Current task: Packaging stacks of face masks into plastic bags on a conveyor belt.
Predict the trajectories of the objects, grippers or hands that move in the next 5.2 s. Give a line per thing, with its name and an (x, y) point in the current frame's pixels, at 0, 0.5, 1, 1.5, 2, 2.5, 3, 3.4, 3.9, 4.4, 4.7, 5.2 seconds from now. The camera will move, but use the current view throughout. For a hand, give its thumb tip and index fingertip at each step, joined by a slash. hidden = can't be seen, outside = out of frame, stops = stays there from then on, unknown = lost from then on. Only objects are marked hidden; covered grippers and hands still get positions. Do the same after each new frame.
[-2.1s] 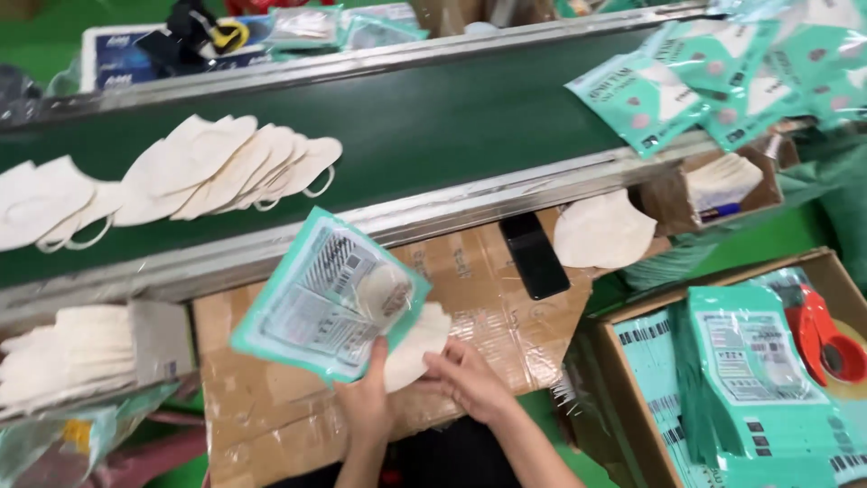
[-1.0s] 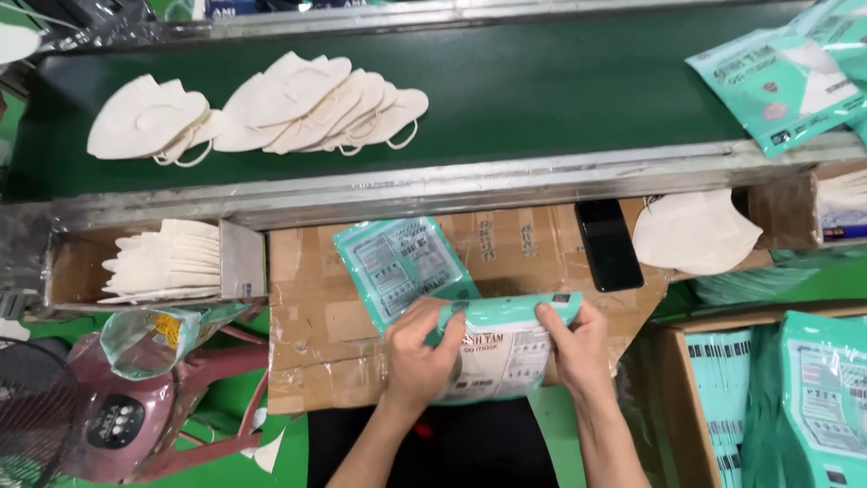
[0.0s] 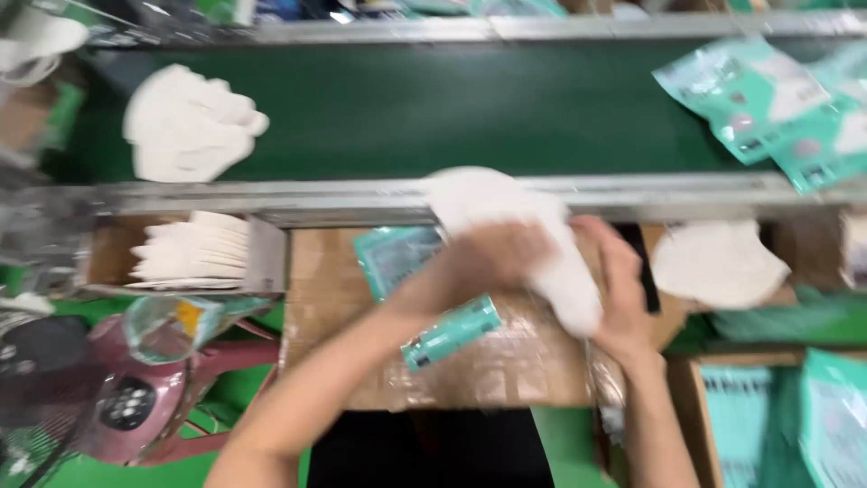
teal plastic mask bag: (420, 285) (420, 285) (420, 285) (420, 285) (425, 281) (413, 271) (453, 322) (495, 359) (506, 339) (726, 112) stops
stack of white masks: (522, 244) (561, 319) (551, 333) (470, 329) (482, 330) (476, 304) (485, 335) (495, 368) (506, 350) hidden hidden hidden
stack of white masks: (190, 125) (190, 125) (190, 125) (190, 125) (190, 125) (190, 125) (190, 125) (190, 125) (190, 125) (318, 97) (539, 275) (555, 317)
left hand: (510, 254)/(536, 233) (540, 363)/(518, 264) (517, 341)/(498, 280) (437, 320)/(441, 307) (463, 341)/(463, 333) (464, 318)/(462, 307) (473, 321)/(471, 302) (452, 325)/(450, 319) (487, 324)/(482, 309) (362, 116)/(353, 73) (523, 292)/(561, 278) (534, 364)/(528, 275)
right hand: (568, 284)/(588, 237) (553, 338)/(600, 279) (569, 334)/(577, 305) (485, 306)/(488, 288) (494, 317)/(505, 302) (497, 324)/(491, 312) (504, 333)/(514, 310) (558, 310)/(559, 305) (532, 319)/(540, 307) (526, 248)/(531, 223) (545, 288)/(563, 240) (542, 351)/(572, 291)

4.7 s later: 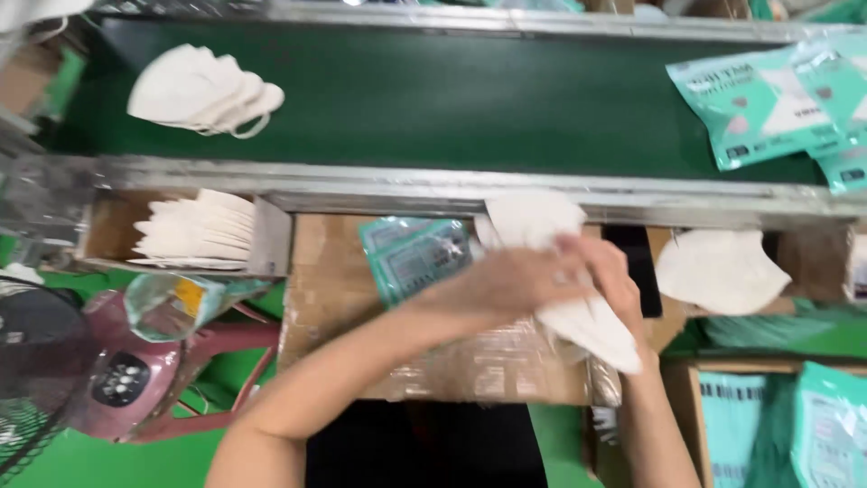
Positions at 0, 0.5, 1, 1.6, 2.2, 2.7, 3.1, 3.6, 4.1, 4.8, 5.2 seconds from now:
teal plastic mask bag: (427, 267) (427, 267) (427, 267) (427, 267) (452, 285) (445, 277) (514, 277) (515, 286) (533, 345) (559, 323) (725, 129)
stack of white masks: (562, 278) (579, 319) (669, 325) (608, 320) (602, 322) (496, 352) (520, 336) (533, 287) (571, 355) (552, 345) hidden
stack of white masks: (203, 92) (203, 92) (203, 92) (203, 92) (203, 92) (203, 92) (203, 92) (203, 92) (203, 92) (203, 92) (356, 105)
left hand: (543, 295)/(582, 282) (549, 368)/(547, 279) (559, 323)/(572, 289) (573, 370)/(560, 271) (485, 331)/(486, 314) (460, 327)/(465, 315) (483, 340)/(471, 316) (539, 370)/(538, 360) (494, 326)/(492, 312) (505, 291)/(480, 248) (391, 128)/(397, 98)
right hand: (565, 292)/(587, 244) (558, 356)/(591, 297) (652, 346)/(659, 332) (580, 342)/(640, 284) (612, 328)/(614, 311) (506, 333)/(509, 327) (531, 334)/(535, 321) (545, 331)/(538, 331) (588, 338)/(600, 317) (599, 304)/(618, 293) (576, 239)/(587, 213)

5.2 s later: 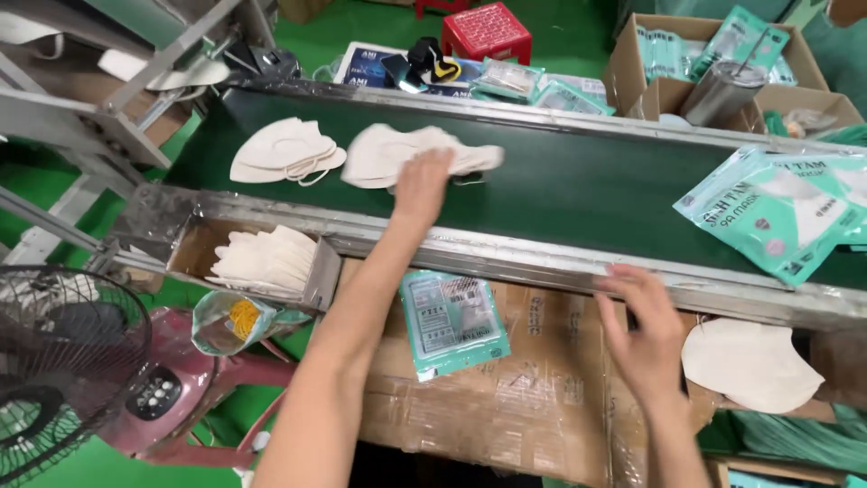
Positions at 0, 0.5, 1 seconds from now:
stack of white masks: (417, 156) (604, 366) (589, 383)
left hand: (447, 178)/(456, 154) (563, 407)/(556, 307) (568, 416)/(556, 326)
right hand: (616, 293)/(628, 269) (581, 400)/(622, 333) (568, 415)/(643, 350)

